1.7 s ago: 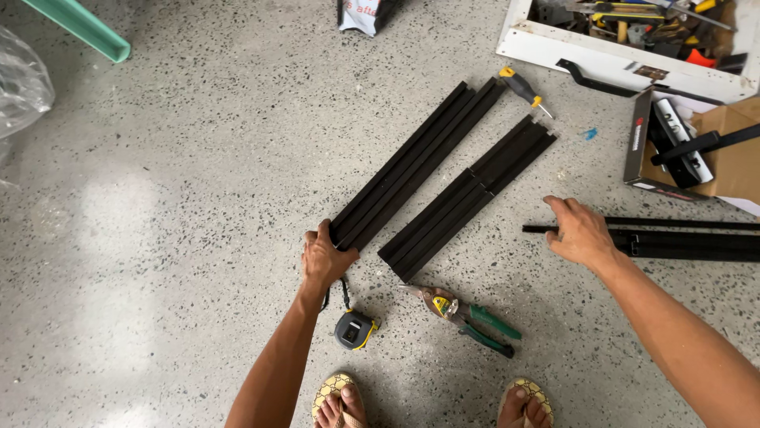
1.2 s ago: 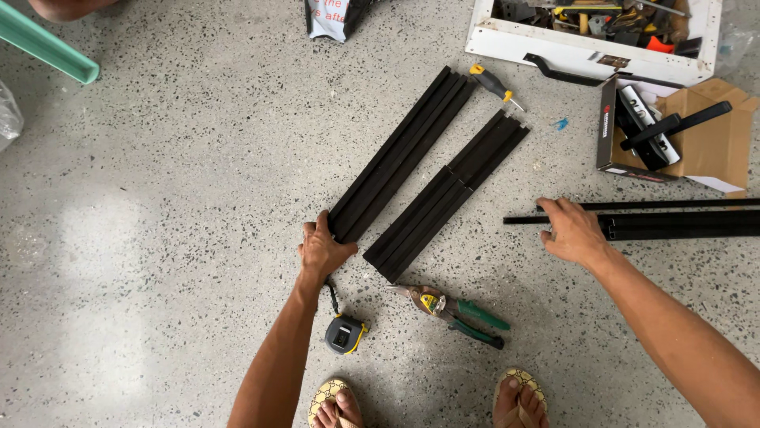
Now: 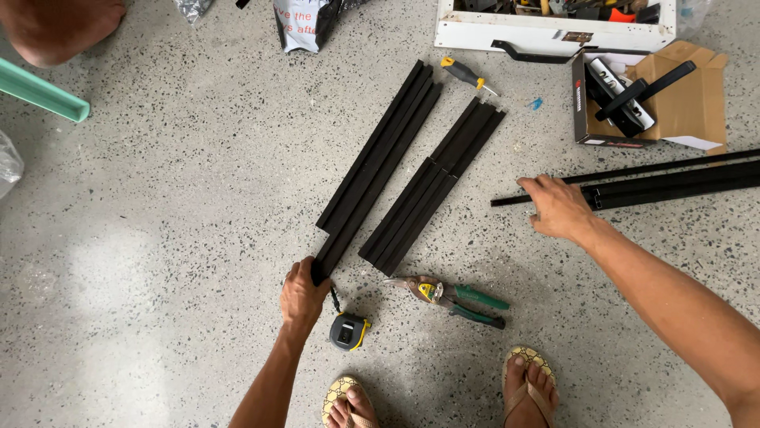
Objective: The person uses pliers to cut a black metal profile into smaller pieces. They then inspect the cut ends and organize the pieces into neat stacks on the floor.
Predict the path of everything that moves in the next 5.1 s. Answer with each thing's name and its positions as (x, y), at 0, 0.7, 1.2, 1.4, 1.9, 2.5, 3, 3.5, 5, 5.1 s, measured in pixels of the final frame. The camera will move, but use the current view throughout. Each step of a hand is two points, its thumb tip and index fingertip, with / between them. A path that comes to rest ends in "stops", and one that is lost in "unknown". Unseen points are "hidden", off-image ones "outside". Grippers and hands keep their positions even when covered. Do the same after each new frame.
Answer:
long black metal profile: (375, 181) (377, 182) (383, 176) (383, 176) (385, 173) (388, 168) (393, 149) (394, 150) (391, 160) (391, 161)
left hand: (328, 282)/(312, 257) (326, 282)/(313, 258) (331, 275)/(322, 253) (332, 273)/(323, 252) (333, 269)/(325, 250) (364, 217)/(328, 181) (392, 183)/(363, 134) (392, 184)/(364, 136) (393, 176)/(362, 138) (392, 177)/(362, 140)
right hand: (534, 219)/(522, 181) (534, 224)/(522, 187) (532, 227)/(521, 193) (531, 227)/(521, 195) (532, 228)/(522, 198) (527, 243)/(527, 193) (525, 256)/(527, 184) (524, 255)/(526, 183) (446, 81)/(446, 66) (444, 81)/(445, 67)

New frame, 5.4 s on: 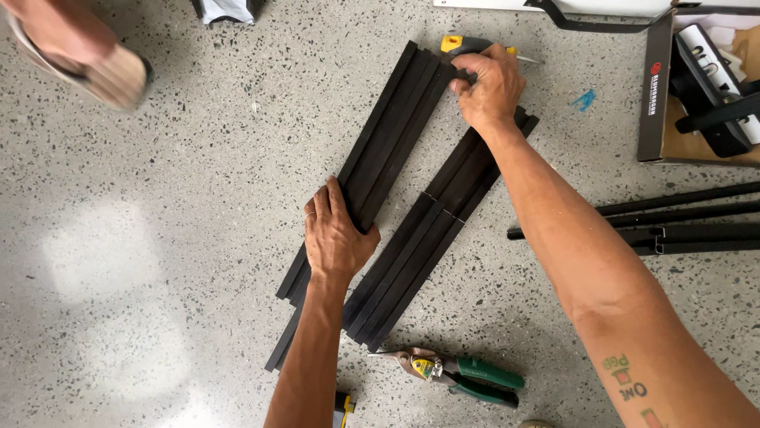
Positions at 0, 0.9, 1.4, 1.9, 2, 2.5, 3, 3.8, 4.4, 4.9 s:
long black metal profile: (369, 208) (367, 212) (365, 216) (361, 216) (361, 216) (361, 218) (361, 220) (352, 238) stops
stack of short black profile pieces: (435, 227) (435, 227) (435, 227) (435, 227) (435, 227) (435, 227) (435, 227) (435, 227) (432, 225) (411, 220)
left hand: (373, 229)/(327, 178) (373, 232)/(328, 182) (373, 236)/(327, 182) (372, 236)/(327, 182) (373, 236)/(327, 182) (373, 236)/(326, 186) (371, 236)/(325, 186) (404, 340)/(368, 298) (433, 374)/(411, 354) (415, 360)/(382, 329)
right hand: (453, 76)/(450, 59) (449, 89)/(450, 73) (453, 83)/(449, 74) (436, 79)/(430, 54) (435, 78)/(429, 54) (432, 76)/(427, 56) (443, 85)/(459, 43) outside/(517, 419) (444, 265)/(459, 225) (425, 253)/(444, 214)

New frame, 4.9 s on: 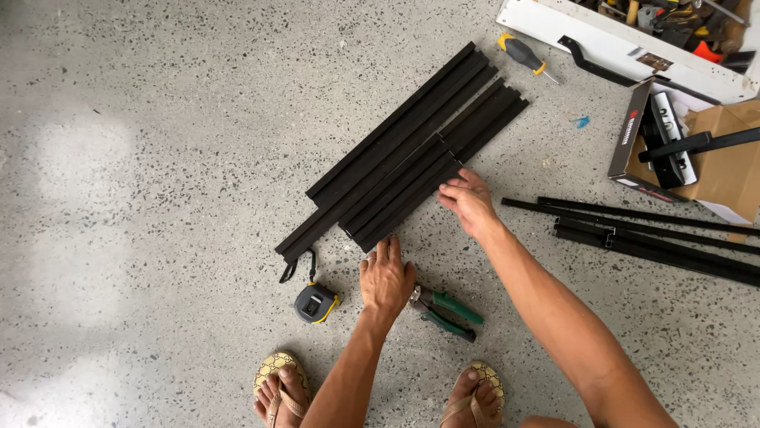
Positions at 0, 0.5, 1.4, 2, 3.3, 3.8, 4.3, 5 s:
left hand: (410, 265)/(390, 235) (390, 272)/(371, 253) (369, 257)/(351, 240) (369, 261)/(347, 243) stops
right hand: (443, 185)/(462, 167) (482, 166)/(492, 141) (497, 109)/(498, 77) (512, 112)/(507, 81) (508, 111)/(496, 72) (451, 143)/(450, 137) (444, 152)/(445, 141) (450, 163)/(449, 143)

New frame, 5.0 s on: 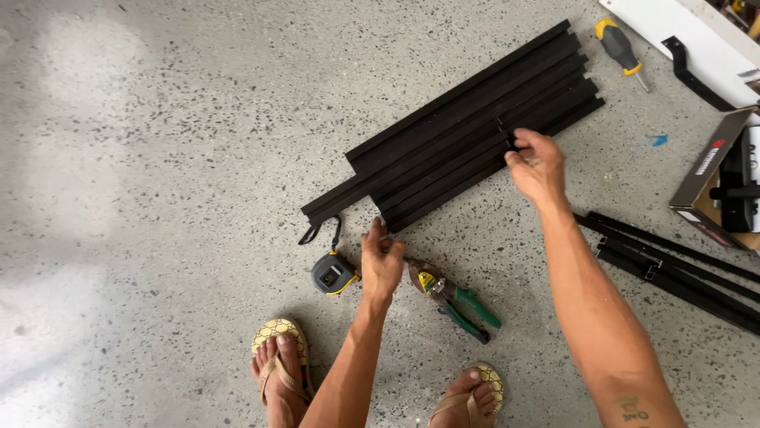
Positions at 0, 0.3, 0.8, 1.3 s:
grey and yellow tape measure: (334, 273) (334, 273) (355, 293) (258, 254)
green-handled cutting pliers: (445, 294) (445, 294) (475, 289) (536, 204)
left hand: (398, 244)/(375, 217) (366, 285)/(349, 232) (361, 311)/(352, 265) (275, 250)/(255, 244)
right hand: (510, 155)/(515, 132) (484, 253)/(499, 224) (473, 312)/(495, 273) (509, 206)/(553, 196)

